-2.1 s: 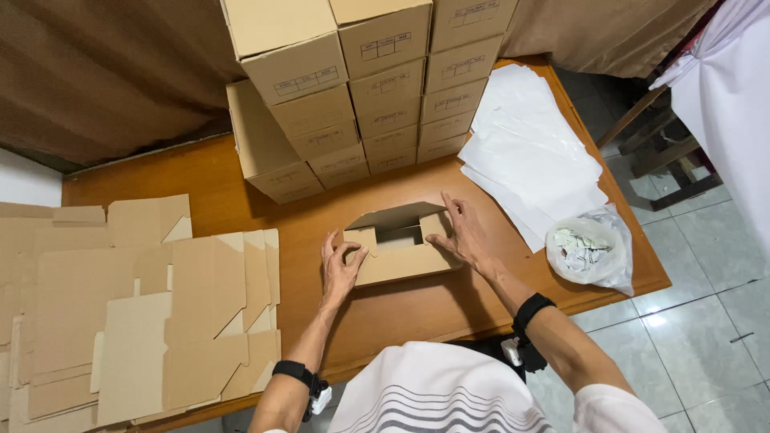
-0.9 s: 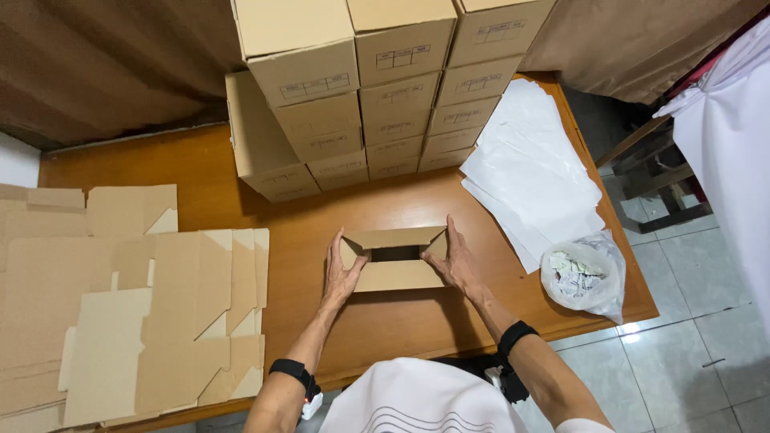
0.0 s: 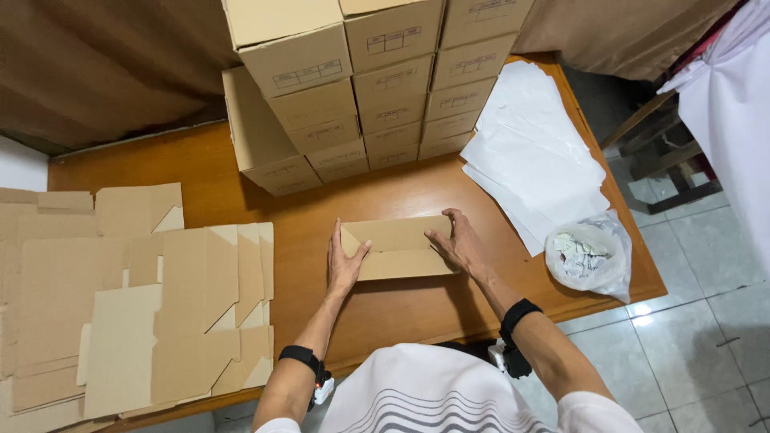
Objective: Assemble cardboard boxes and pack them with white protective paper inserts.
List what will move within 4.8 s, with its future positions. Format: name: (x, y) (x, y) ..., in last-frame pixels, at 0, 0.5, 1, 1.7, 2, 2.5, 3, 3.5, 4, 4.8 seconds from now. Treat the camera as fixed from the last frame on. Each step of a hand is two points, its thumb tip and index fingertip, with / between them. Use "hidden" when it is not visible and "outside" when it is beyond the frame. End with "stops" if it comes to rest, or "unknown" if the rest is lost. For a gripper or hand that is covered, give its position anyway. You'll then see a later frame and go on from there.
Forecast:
brown cardboard box: (398, 248) (398, 243) (400, 228) (388, 237) (391, 233) (394, 230) (392, 229) (389, 230) (393, 235) (413, 248)
white paper sheet: (535, 174) (535, 174) (535, 174) (535, 174) (535, 174) (535, 174) (530, 163) (527, 164) (534, 181) (415, 235)
left hand: (370, 242)/(337, 217) (339, 225)/(342, 233) (331, 242)/(336, 233) (340, 253)/(332, 237) (328, 247)/(324, 232) (349, 249)/(334, 232) (342, 250)/(334, 235) (341, 251)/(333, 236) (344, 255)/(337, 240) (372, 245)/(356, 228)
right hand: (429, 232)/(448, 211) (456, 218)/(460, 234) (488, 211)/(465, 224) (448, 240)/(455, 235) (456, 233)/(460, 217) (501, 214)/(509, 202) (513, 208)/(523, 188) (513, 193)/(516, 195) (506, 195)/(509, 199) (392, 270)/(399, 265)

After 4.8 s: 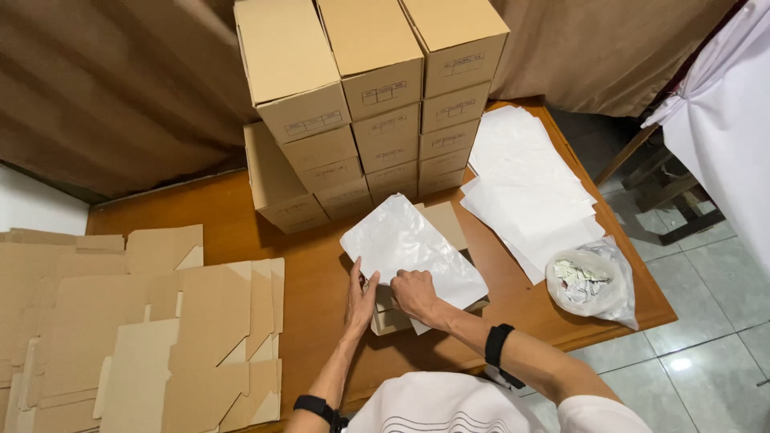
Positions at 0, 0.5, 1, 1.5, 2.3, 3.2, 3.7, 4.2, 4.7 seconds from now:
white paper sheet: (413, 259) (407, 267) (415, 276) (423, 284) (416, 287) (413, 269) stops
small white sachet: hidden hidden hidden hidden hidden hidden hidden (556, 273) (542, 257)
left hand: (376, 273)/(361, 257) (377, 265)/(379, 253) (376, 276)/(395, 268) (384, 279)/(394, 267) (405, 279)/(404, 258) (399, 285)/(399, 254) (394, 288)/(390, 256) (381, 278)/(356, 245) (376, 284)/(360, 252)
right hand: (396, 296)/(402, 291) (436, 273)/(437, 260) (448, 265)/(449, 249) (451, 268)/(451, 253) (418, 299)/(415, 285) (425, 296)/(424, 285) (430, 279)/(431, 272) (556, 282)/(556, 277) (541, 258)/(542, 254)

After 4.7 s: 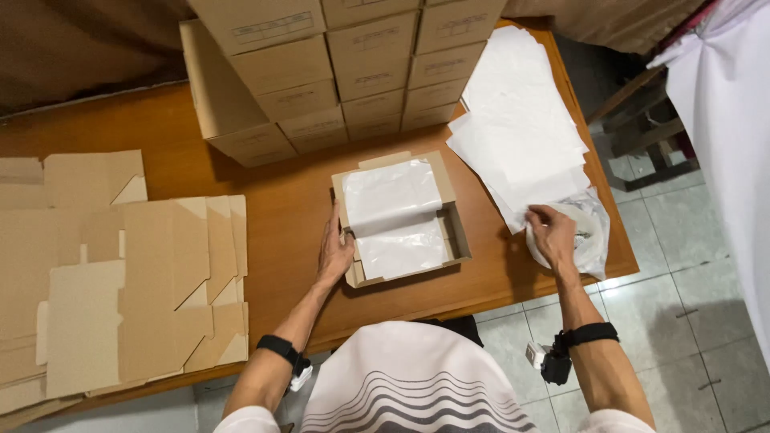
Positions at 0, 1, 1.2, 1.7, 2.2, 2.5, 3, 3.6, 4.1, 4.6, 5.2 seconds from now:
brown cardboard box: (399, 224) (386, 206) (386, 206) (386, 206) (390, 214) (393, 207) (395, 205) (392, 207) (389, 203) (391, 219) (386, 226)
white paper sheet: (395, 220) (380, 205) (378, 207) (388, 230) (393, 235) (393, 235) (393, 235) (393, 235) (393, 235) (393, 235) hidden
left hand: (351, 234)/(334, 198) (341, 196)/(337, 204) (339, 207)/(335, 219) (351, 242)/(342, 243) (334, 236)/(327, 219) (336, 243)/(335, 223) (346, 244)/(344, 234) (348, 256)/(335, 228) (343, 257)/(330, 230) (341, 257)/(322, 229) (359, 275)/(349, 227)
right hand: (529, 214)/(530, 209) (422, 179)/(432, 168) (418, 186)/(432, 177) (426, 220)/(433, 216) (433, 220)/(443, 209) (457, 223)/(453, 207) (457, 228)/(455, 214) (445, 248)/(449, 217) (448, 201)/(447, 182) (448, 205)/(449, 188) (427, 233)/(428, 205)

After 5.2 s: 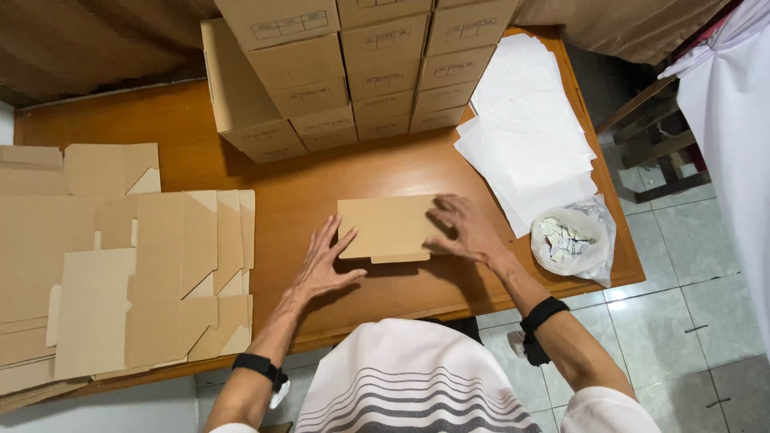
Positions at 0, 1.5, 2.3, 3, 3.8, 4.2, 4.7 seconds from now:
brown cardboard box: (391, 229) (395, 238) (388, 221) (382, 243) (256, 253) (190, 146) (192, 73)
left hand: (363, 276)/(355, 229) (382, 273)/(377, 234) (366, 230)/(365, 217) (368, 268)/(316, 261) (292, 290)/(249, 280) (206, 211)/(177, 191) (176, 118)/(179, 111)
right hand: (431, 237)/(433, 209) (415, 270)/(412, 235) (413, 232)/(413, 212) (429, 230)/(430, 220) (327, 260)/(322, 228) (248, 194)/(265, 165) (215, 130)/(259, 102)

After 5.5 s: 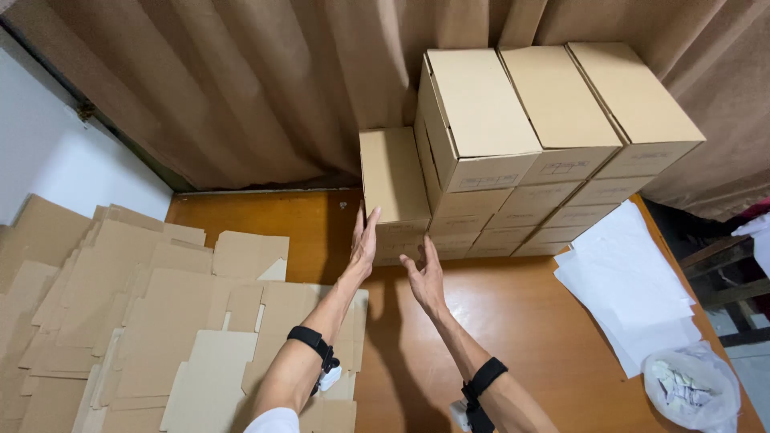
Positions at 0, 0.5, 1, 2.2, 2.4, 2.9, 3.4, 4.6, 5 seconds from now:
brown cardboard box: (253, 367) (253, 367) (253, 367) (267, 391) (264, 387) (332, 371) (465, 328) (542, 356) (540, 351)
left hand: (377, 211)/(362, 202) (376, 209)/(366, 198) (359, 236)/(347, 226) (300, 388)/(255, 369) (296, 386)/(262, 373) (334, 377)/(328, 375) (433, 336)/(431, 323) (494, 347)/(476, 339) (482, 334)/(471, 340)
right hand: (404, 257)/(428, 235) (401, 273)/(422, 248) (405, 300)/(415, 277) (404, 333)/(408, 311) (419, 333)/(422, 312) (474, 337)/(471, 322) (549, 373)/(532, 347) (529, 395)/(542, 382) (515, 393)/(508, 371)

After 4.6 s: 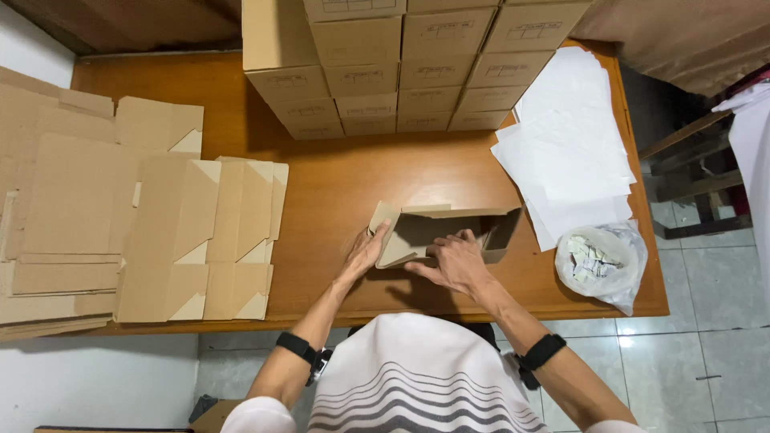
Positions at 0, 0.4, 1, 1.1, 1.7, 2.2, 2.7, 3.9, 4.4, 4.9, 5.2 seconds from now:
brown cardboard box: (445, 236) (440, 231) (424, 236) (419, 231) (416, 222) (413, 217) (405, 221) (414, 211) stops
left hand: (391, 224)/(385, 219) (382, 212)/(382, 220) (369, 222)/(371, 214) (365, 220)/(363, 209) (354, 214)/(353, 215) (347, 214)/(349, 213) (339, 213)/(333, 201) (378, 219)/(364, 183) (385, 220)/(363, 180) (387, 214)/(361, 175) (375, 202)/(370, 187)
right hand: (411, 267)/(432, 258) (400, 266)/(402, 247) (391, 268)/(377, 242) (404, 270)/(402, 235) (455, 245)/(462, 210) (466, 233)/(487, 231) (441, 230)/(462, 203) (449, 231)/(455, 202) (438, 216)/(471, 174) (437, 211)/(474, 175) (454, 197)/(466, 179)

